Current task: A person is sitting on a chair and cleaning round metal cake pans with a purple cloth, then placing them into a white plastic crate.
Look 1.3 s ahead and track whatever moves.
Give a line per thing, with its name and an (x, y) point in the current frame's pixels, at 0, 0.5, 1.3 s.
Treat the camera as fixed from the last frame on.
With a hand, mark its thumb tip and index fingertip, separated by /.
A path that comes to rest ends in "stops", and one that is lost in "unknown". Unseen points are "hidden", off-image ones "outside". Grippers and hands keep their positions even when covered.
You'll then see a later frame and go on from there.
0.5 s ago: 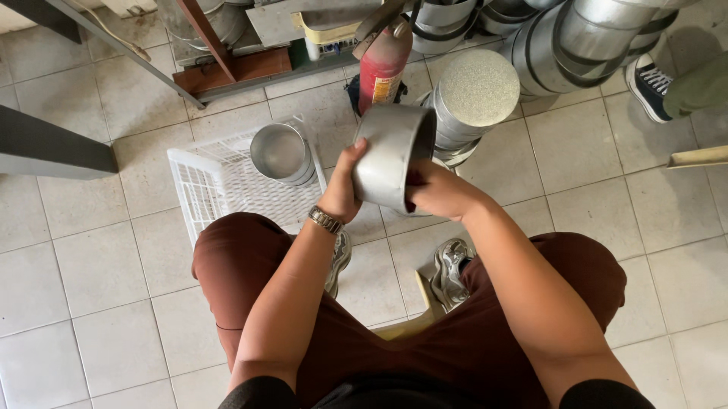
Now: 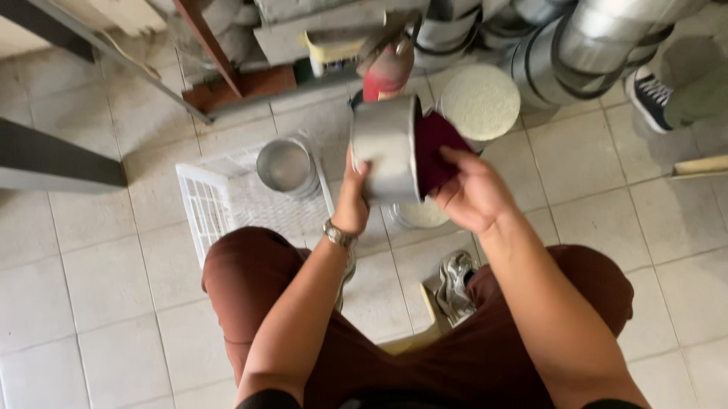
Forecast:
round metal cake pan: (384, 150) (403, 161) (436, 171)
purple cloth: (437, 149) (423, 191) hidden
left hand: (367, 164)/(368, 138) (369, 160)/(388, 155) (440, 193)/(405, 138)
right hand: (443, 146)/(434, 142) (412, 201)/(389, 196) (430, 154)/(403, 152)

